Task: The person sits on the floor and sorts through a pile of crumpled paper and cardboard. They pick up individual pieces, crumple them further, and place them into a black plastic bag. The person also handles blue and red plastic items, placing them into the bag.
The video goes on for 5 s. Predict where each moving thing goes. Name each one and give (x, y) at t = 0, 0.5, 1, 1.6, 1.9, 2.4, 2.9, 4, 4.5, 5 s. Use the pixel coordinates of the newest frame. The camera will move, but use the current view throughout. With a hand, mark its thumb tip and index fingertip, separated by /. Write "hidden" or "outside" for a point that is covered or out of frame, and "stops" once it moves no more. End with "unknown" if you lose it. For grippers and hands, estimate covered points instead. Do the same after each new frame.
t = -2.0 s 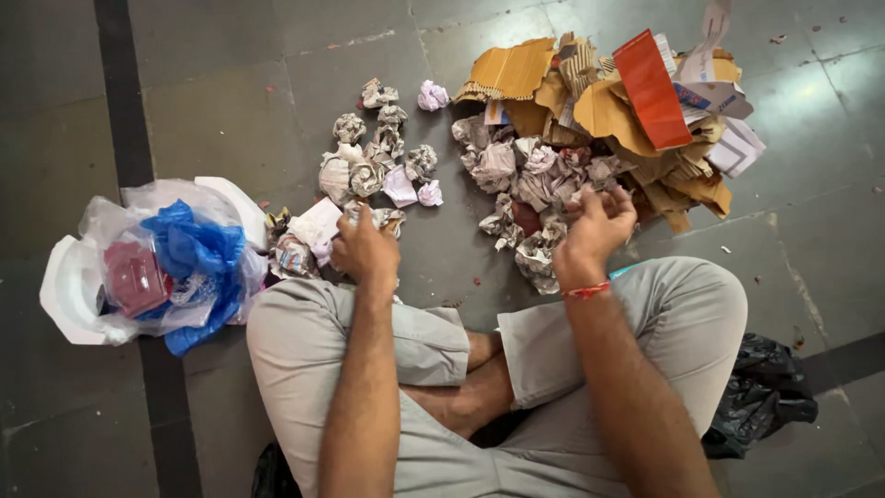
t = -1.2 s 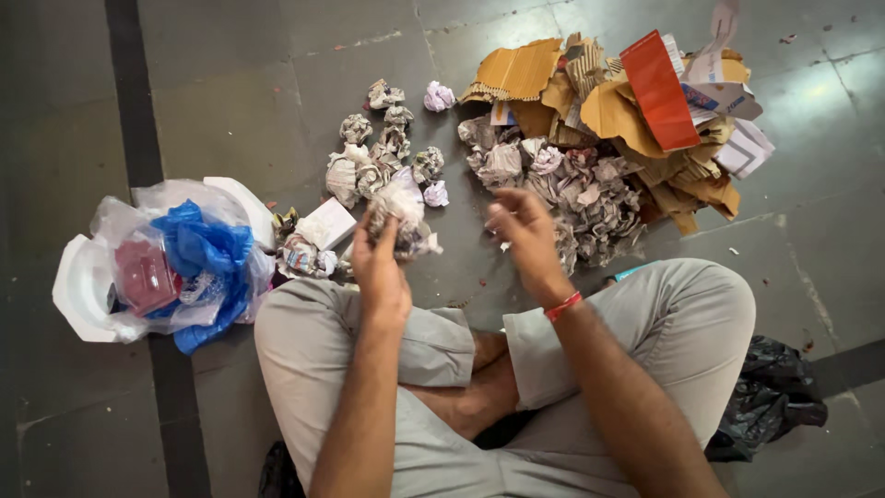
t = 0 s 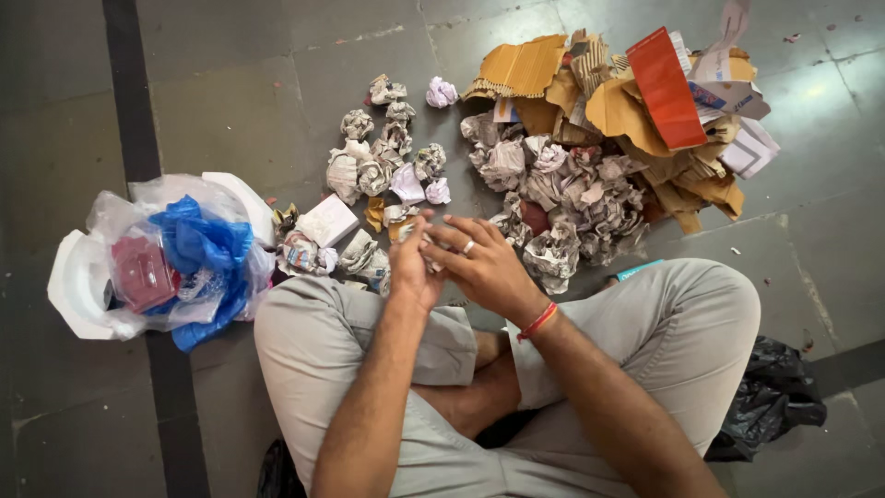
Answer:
large crumpled newspaper piece: (436, 252) (447, 250) (452, 257) (588, 196) (587, 194) hidden hidden hidden hidden hidden
crumpled whitish newspaper piece: (365, 260) (365, 260) (365, 260) (365, 260) (354, 257) (348, 264) (451, 234) (568, 186) (565, 191) (580, 195)
left hand: (416, 222)/(431, 219) (438, 222)/(442, 224) (428, 217)/(466, 228) (416, 217)/(419, 215) (412, 258)/(384, 237) (371, 235)/(356, 229) (440, 238)/(436, 227) (423, 261)/(391, 244) (399, 265)/(387, 252) (413, 238)/(403, 229)
right hand: (446, 271)/(426, 248) (456, 257)/(454, 240) (464, 266)/(443, 232) (561, 242)/(566, 200) (550, 246)/(562, 196) (519, 220)/(534, 194) (463, 252)/(454, 225) (569, 188)/(568, 183) (575, 189)/(587, 182) (567, 189)/(585, 172)

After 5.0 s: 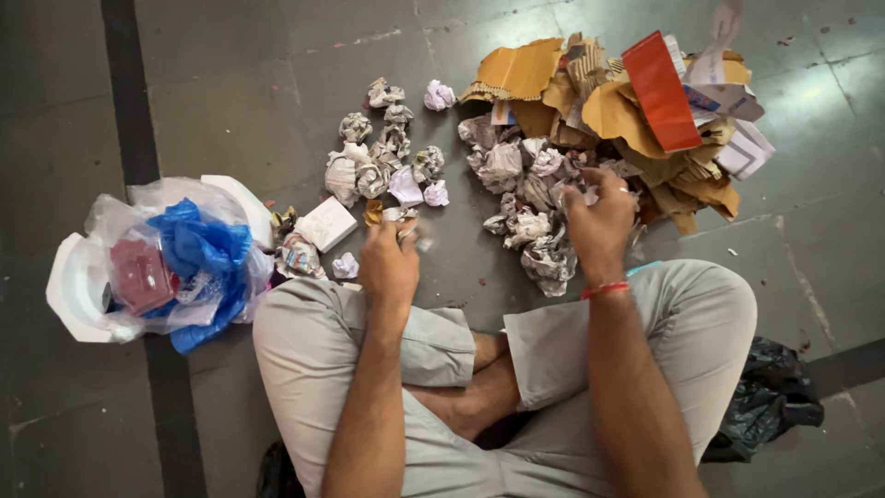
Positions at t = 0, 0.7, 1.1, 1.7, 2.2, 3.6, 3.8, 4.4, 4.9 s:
small blue and red printed wrapper: (413, 238) (461, 220) (477, 199) (483, 200) (505, 189) hidden hidden hidden hidden
small lilac paper ball: (346, 266) (346, 266) (346, 266) (346, 266) (346, 266) hidden hidden (453, 237) (461, 241)
left hand: (411, 239)/(401, 230) (453, 230)/(452, 222) (401, 227)/(397, 216) (410, 286)/(407, 279) (413, 220)/(398, 222) (379, 256)/(361, 247) (378, 254)/(362, 247) (435, 237)/(441, 225) (444, 232)/(441, 213)
right hand: (565, 190)/(583, 173) (461, 236)/(462, 212) (485, 213)/(490, 196) (488, 210)/(500, 187) (520, 192)/(522, 179) (609, 207)/(611, 215) (639, 208)/(636, 213) (483, 241)/(477, 221) (457, 256)/(459, 230)

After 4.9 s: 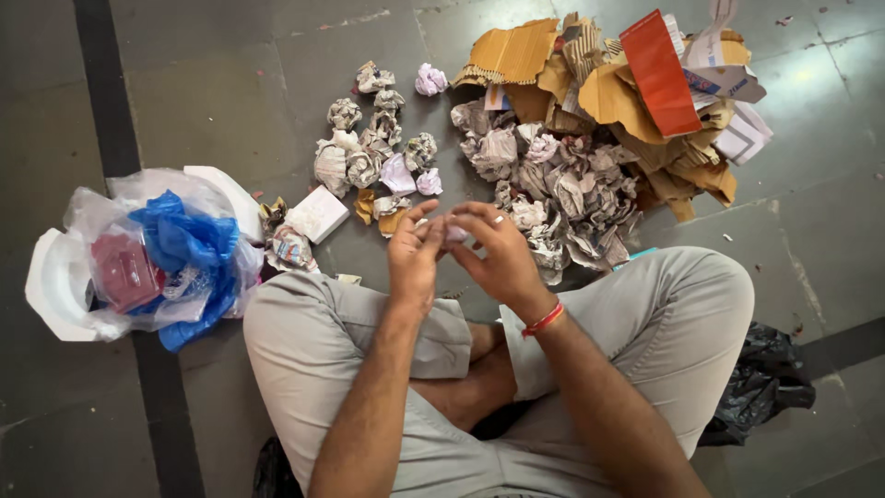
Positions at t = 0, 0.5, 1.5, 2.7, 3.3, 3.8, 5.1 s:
small lilac paper ball: (456, 232) (575, 160) (590, 175) stops
small white crumpled paper scrap: (414, 227) (414, 227) (429, 235) (502, 250) stops
small flat cardboard piece: (390, 223) (390, 223) (390, 223) (401, 218) (392, 221) (465, 208) hidden
left hand: (439, 223)/(436, 203) (404, 223)/(387, 210) (431, 238)/(422, 229) (412, 230)/(392, 202) (405, 227)/(397, 224) (435, 222)/(433, 208) (400, 213)/(388, 208)
right hand: (453, 247)/(454, 221) (584, 170)/(600, 155) (511, 196)/(511, 186) (453, 284)/(448, 253) (438, 256)/(439, 234) (477, 216)/(476, 211) (545, 181)/(542, 186)

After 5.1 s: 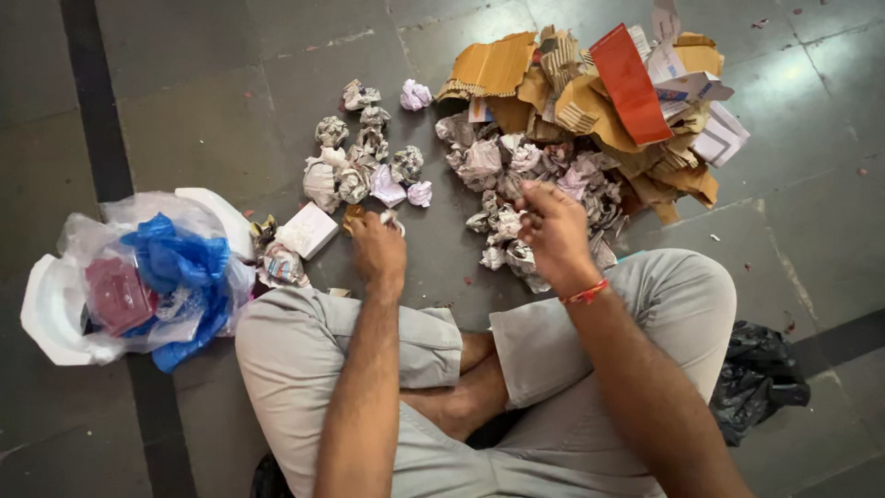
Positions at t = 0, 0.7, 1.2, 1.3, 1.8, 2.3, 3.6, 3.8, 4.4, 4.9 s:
small crumpled newspaper scrap: (391, 221) (441, 230) (451, 226) (484, 204) (544, 169) (541, 170) hidden hidden hidden hidden
crumpled brown cardboard scrap: (353, 217) (353, 217) (353, 217) (353, 217) (353, 217) (345, 214) (525, 159) (566, 135) (691, 48) (676, 56)
left hand: (390, 224)/(378, 220) (438, 235)/(452, 223) (442, 231)/(446, 214) (453, 235)/(446, 212) (424, 229)/(408, 213) (382, 220)/(347, 214) (435, 238)/(433, 224) (437, 238)/(436, 228) (437, 238)/(437, 230) (423, 235)/(425, 229)
right hand: (528, 186)/(526, 191) (457, 240)/(451, 225) (456, 242)/(453, 225) (478, 212)/(478, 201) (539, 184)/(557, 153) (552, 183)/(554, 153) (539, 165)/(539, 160) (578, 144)/(576, 146) (699, 46)/(718, 51) (712, 63)/(728, 56)

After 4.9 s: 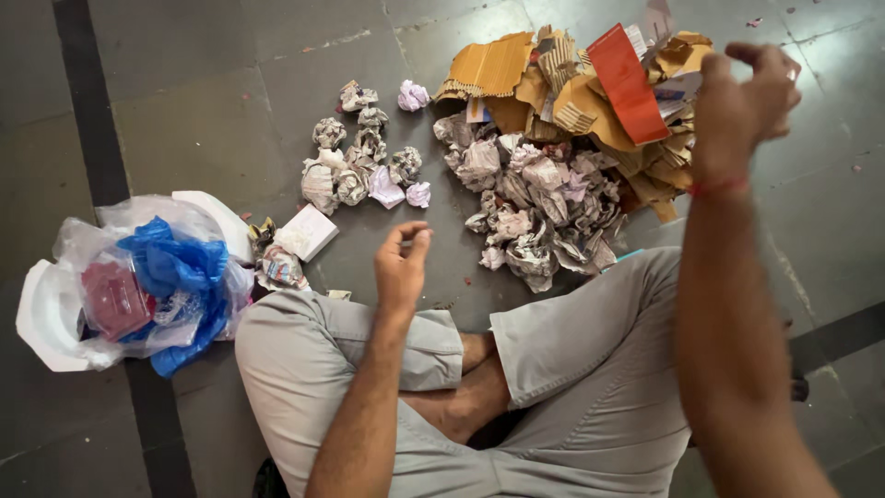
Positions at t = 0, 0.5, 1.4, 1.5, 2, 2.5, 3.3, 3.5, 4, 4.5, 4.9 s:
small white box: (306, 232) (292, 225) (449, 224) (452, 222) (553, 172) (577, 158) (582, 158) (571, 164) stops
crumpled colour-printed newspaper: (279, 268) (279, 268) (279, 268) (279, 268) (279, 268) (279, 268) (279, 268) (279, 268) (331, 235) (344, 240) (354, 246)
left hand: (424, 234)/(425, 228) (338, 221)/(303, 199) (422, 245)/(425, 208) (420, 238)/(425, 205) (405, 227)/(413, 213) (406, 229)/(414, 215) (407, 229)/(413, 214) (403, 227)/(409, 213) (346, 239)/(301, 208) (350, 241)/(324, 230) (348, 237)/(324, 232)
right hand: (711, 61)/(726, 54) (485, 241)/(488, 230) (477, 246)/(458, 234) (479, 245)/(465, 229) (568, 186)/(568, 183) (594, 164)/(588, 171) (598, 164)/(602, 159) (604, 172)/(608, 170) (612, 180)/(614, 180) stops

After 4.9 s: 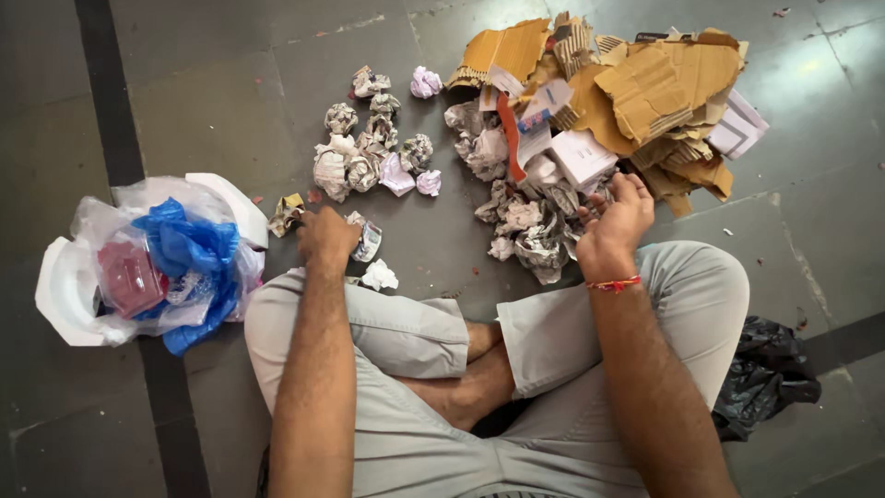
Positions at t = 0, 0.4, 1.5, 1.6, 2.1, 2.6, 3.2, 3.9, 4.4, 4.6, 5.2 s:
crumpled colour-printed newspaper: (362, 237) (369, 209) (499, 195) (559, 159) (619, 80) (609, 183) (605, 196) hidden hidden hidden hidden
round lilac paper ball: (426, 83) (426, 83) (426, 83) (426, 83) (426, 83) (426, 83) (426, 83) (426, 83) (426, 83) (426, 83) (439, 60)
folded lilac paper wad: (396, 176) (396, 176) (396, 176) (396, 176) (396, 176) (396, 176) (396, 176) (396, 176) (397, 178) (394, 193) (388, 228)
grey newspaper ball: (416, 152) (416, 152) (416, 152) (416, 152) (416, 152) (416, 152) (416, 152) (416, 152) (419, 155) (413, 167) (400, 193)
left hand: (357, 227)/(333, 222) (359, 198)/(337, 195) (450, 233)/(453, 214) (454, 230)/(454, 213) (441, 224)/(443, 216) (421, 219)/(423, 213) (419, 220)/(421, 214) (396, 217)/(391, 211) (374, 211)/(368, 209) (352, 164)/(322, 149) (359, 154)/(314, 148)
right hand: (622, 176)/(629, 176) (614, 174)/(627, 170) (504, 201)/(502, 195) (552, 169)/(561, 150) (616, 85)/(628, 73) (598, 179)/(605, 168) (580, 220)/(589, 212) (464, 211)/(454, 196) (399, 170)/(438, 130) (391, 161)/(421, 131) (416, 85)/(445, 53)

